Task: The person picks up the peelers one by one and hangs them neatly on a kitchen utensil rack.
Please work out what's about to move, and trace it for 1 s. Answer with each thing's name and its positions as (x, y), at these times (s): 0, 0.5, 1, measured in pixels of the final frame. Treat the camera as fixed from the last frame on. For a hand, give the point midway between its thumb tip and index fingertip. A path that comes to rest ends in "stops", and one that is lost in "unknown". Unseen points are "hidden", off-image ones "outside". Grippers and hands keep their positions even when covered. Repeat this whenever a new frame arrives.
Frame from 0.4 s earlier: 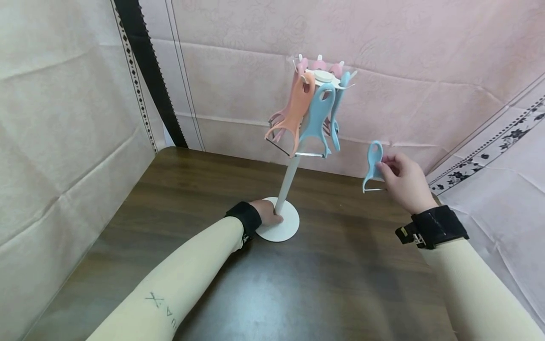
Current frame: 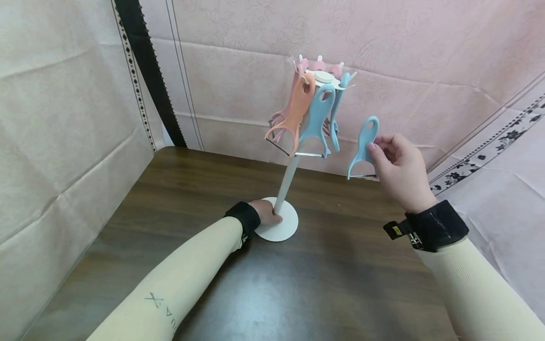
light blue peeler: (364, 149) (363, 122) hidden
right hand: (370, 145) (365, 119) unknown

